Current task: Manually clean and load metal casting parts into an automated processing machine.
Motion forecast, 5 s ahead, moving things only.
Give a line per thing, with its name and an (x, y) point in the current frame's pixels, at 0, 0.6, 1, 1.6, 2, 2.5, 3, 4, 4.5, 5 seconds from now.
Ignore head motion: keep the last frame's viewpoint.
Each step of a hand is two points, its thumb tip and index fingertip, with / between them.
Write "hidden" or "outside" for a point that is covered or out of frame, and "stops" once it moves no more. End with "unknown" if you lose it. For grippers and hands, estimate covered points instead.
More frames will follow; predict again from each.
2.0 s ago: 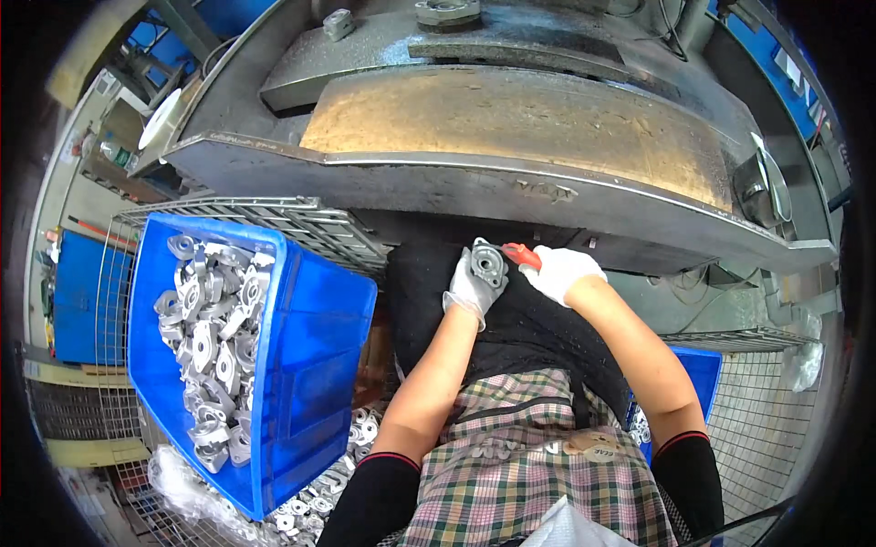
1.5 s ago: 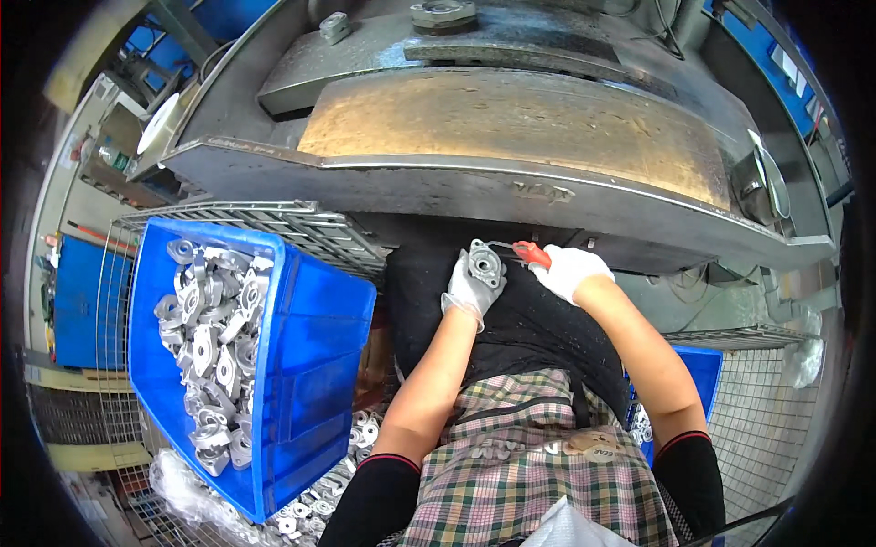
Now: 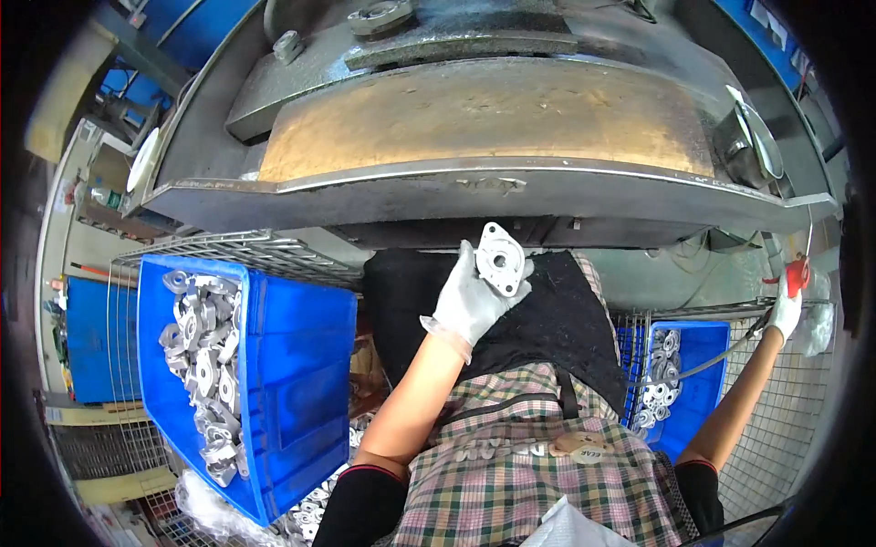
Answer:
red air blow gun: (797, 276) (775, 294) stops
silver flanged metal casting: (500, 260) (628, 293) hidden hidden hidden hidden hidden hidden hidden hidden
silver flanged metal casting: (379, 15) (379, 15) (379, 15) (379, 15) (379, 15) (371, 17) (574, 114) (581, 120) (586, 113) (543, 210)
silver flanged metal casting: hidden hidden hidden (208, 369) (204, 374) (145, 281) (326, 44) (369, 27) stops
left hand: (460, 242)/(505, 240) (629, 319)/(628, 270) (357, 361)/(355, 308) (214, 370)/(204, 361) (208, 382)/(201, 379) (145, 298)/(143, 289) (335, 51)/(322, 41) (356, 40)/(371, 16) (468, 104)/(460, 80) (500, 189)/(514, 166)
right hand: (785, 273)/(792, 270) (640, 312)/(643, 273) (688, 356)/(692, 347) (627, 260)/(615, 244) (413, 32)/(409, 23) (395, 15)/(393, 12) (594, 146)/(593, 135) (599, 152)/(601, 139) (599, 147)/(601, 136) (563, 267)/(567, 239)

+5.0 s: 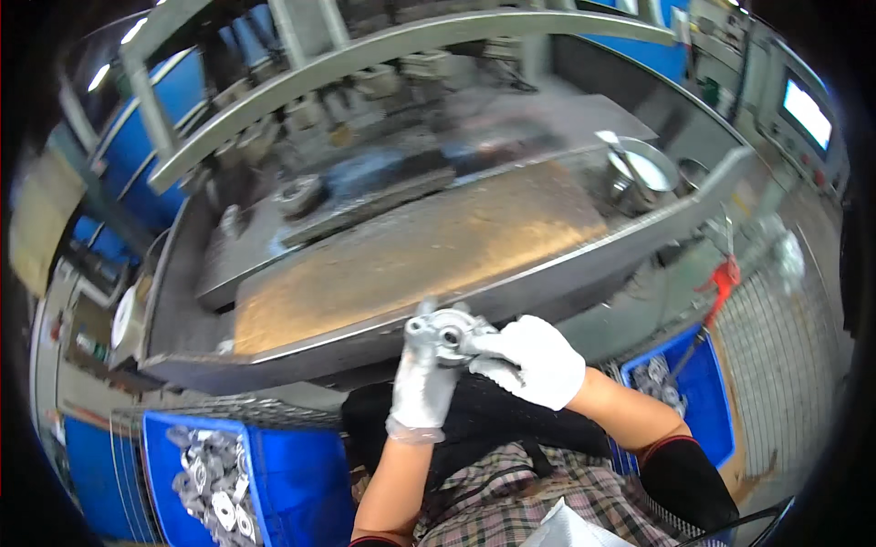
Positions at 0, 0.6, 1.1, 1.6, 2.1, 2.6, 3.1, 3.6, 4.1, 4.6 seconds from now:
red air blow gun: (725, 276) (726, 275) (729, 234) (479, 380) (464, 381) (466, 377) (437, 371) (438, 368) stops
silver flanged metal casting: (449, 335) (419, 382) (411, 378) (411, 377) (408, 377) (408, 380) (407, 382) (416, 376) stops
left hand: (412, 330)/(431, 300) (392, 370)/(413, 367) (385, 368)/(398, 366) (386, 369)/(400, 364) (387, 368)/(398, 367) (384, 368)/(399, 367) (398, 371)/(414, 359) (400, 372)/(402, 359) (391, 373)/(409, 359) (391, 371)/(408, 358)
right hand: (478, 372)/(475, 350) (735, 267)/(756, 260) (734, 254)/(724, 250) (485, 391)/(500, 379) (470, 390)/(488, 384) (473, 387)/(490, 381) (455, 375)/(472, 371) unknown

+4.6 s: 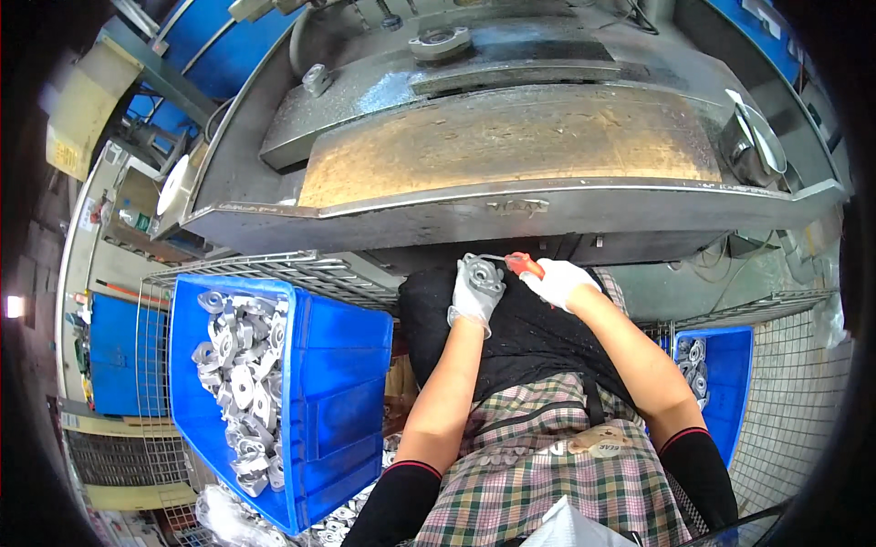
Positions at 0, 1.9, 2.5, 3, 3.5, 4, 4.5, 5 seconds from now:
red air blow gun: (521, 264) (598, 297) (793, 279) (798, 285) stops
silver flanged metal casting: (482, 273) (486, 283) (425, 155) (458, 138) (460, 142) (461, 141) (460, 145) (475, 145)
dark-handled brush: (746, 126) (746, 126) (746, 126) (746, 126) (755, 125) (778, 149) (784, 154) (781, 157)
left hand: (457, 262)/(478, 252) (465, 263)/(490, 265) (434, 149)/(418, 116) (473, 157)/(463, 124) (473, 152)/(463, 125) (473, 149)/(461, 123) (479, 151)/(465, 129) (487, 147)/(472, 126)
right hand: (523, 276)/(540, 279) (603, 316)/(613, 302) (781, 277)/(791, 278) (780, 234)/(790, 219) (750, 161)/(758, 134) (784, 150)/(783, 146) (800, 170)/(798, 160) (806, 174)/(803, 162)

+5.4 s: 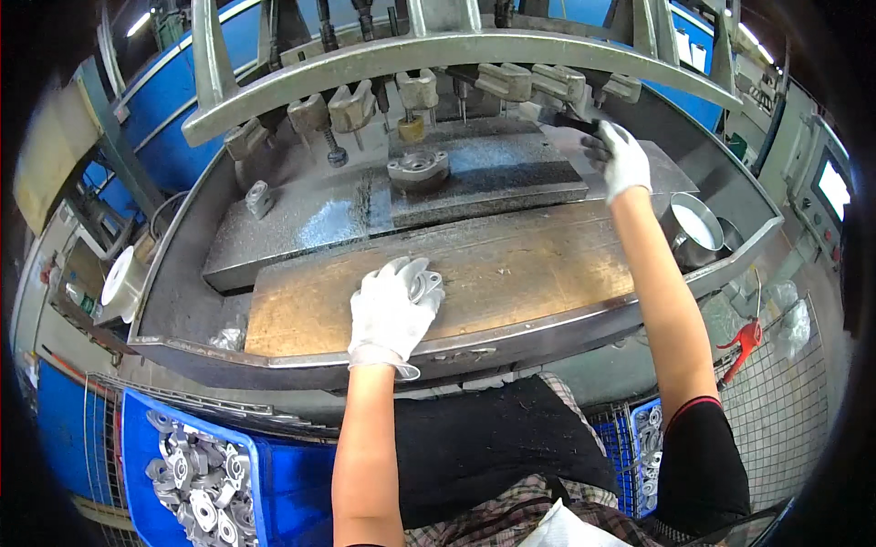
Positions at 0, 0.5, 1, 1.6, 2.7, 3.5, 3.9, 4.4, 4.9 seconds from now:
silver flanged metal casting: (423, 286) (423, 288) (424, 286) (431, 289) (417, 293) (418, 288) (398, 272) (433, 291) (426, 241)
dark-handled brush: (568, 122) (552, 117) (509, 117) (490, 150) (349, 199) (670, 186) (688, 217) stops
left hand: (436, 293)/(420, 265) (434, 295)/(417, 266) (434, 295)/(419, 266) (438, 292)/(422, 265) (432, 290)/(417, 280) (431, 287)/(416, 262) (416, 279)/(401, 252) (444, 304)/(436, 269) (455, 258)/(440, 216)
right hand: (605, 122)/(594, 121) (595, 119)/(587, 118) (549, 114)/(543, 115) (510, 145)/(508, 150) (340, 206)/(358, 198) (681, 223)/(684, 203) (705, 259)/(715, 234) (735, 280)/(740, 259) (772, 313)/(776, 295)

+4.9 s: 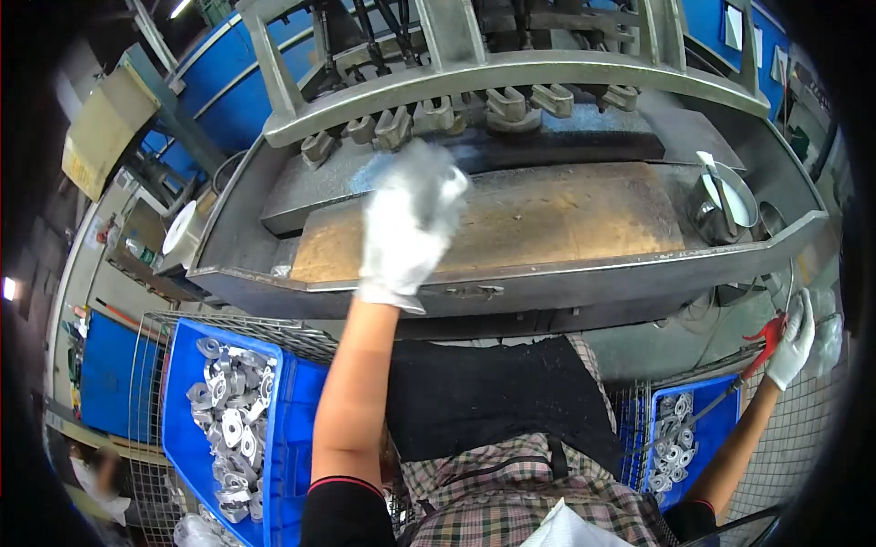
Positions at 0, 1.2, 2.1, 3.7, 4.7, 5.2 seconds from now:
red air blow gun: (773, 332) (659, 314) (517, 362) (507, 362) (494, 340) (501, 338)
silver flanged metal casting: (435, 187) (475, 346) (484, 346) (462, 354) (476, 350) (473, 351)
left hand: (460, 203)/(448, 167) (449, 337)/(478, 334) (457, 336)/(486, 328) (446, 359)/(467, 341) (456, 340)/(480, 330) (452, 340)/(475, 333)
right hand: (798, 312)/(805, 294) (659, 339)/(655, 329) (517, 376)/(536, 368) (507, 376)/(526, 366) (493, 353)/(511, 345) (499, 351)/(517, 344)

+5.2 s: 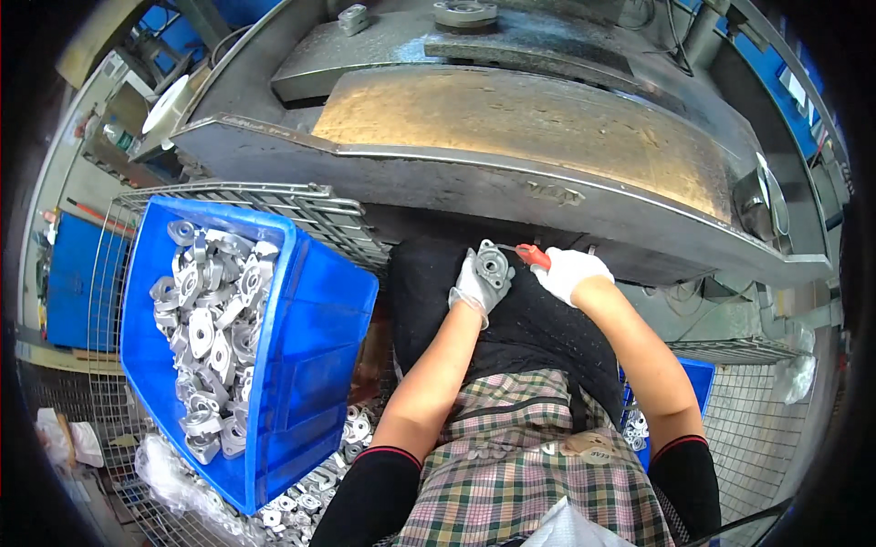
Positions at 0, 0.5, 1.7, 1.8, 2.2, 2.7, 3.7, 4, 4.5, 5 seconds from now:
red air blow gun: (532, 256) (539, 256) (566, 294) (581, 294) (772, 290) hidden hidden hidden (783, 323) (783, 323)
silver flanged metal casting: (491, 264) (490, 265) (489, 267) (486, 268) (511, 276) (646, 292) hidden hidden hidden hidden
silver flanged metal casting: hidden hidden hidden hidden hidden (200, 425) (202, 406) (202, 405) (204, 418) (178, 315)
left hand: (471, 248)/(498, 245) (469, 248)/(496, 244) (466, 251)/(493, 249) (464, 251)/(491, 250) (483, 251)/(520, 259) (652, 300)/(656, 296) (223, 423)/(218, 403) (223, 429)/(211, 397) (215, 426)/(206, 408) (177, 319)/(167, 293)
right hand: (537, 269)/(551, 266) (543, 270)/(556, 267) (562, 313)/(576, 309) (575, 316)/(587, 309) (754, 295)/(759, 288) unknown

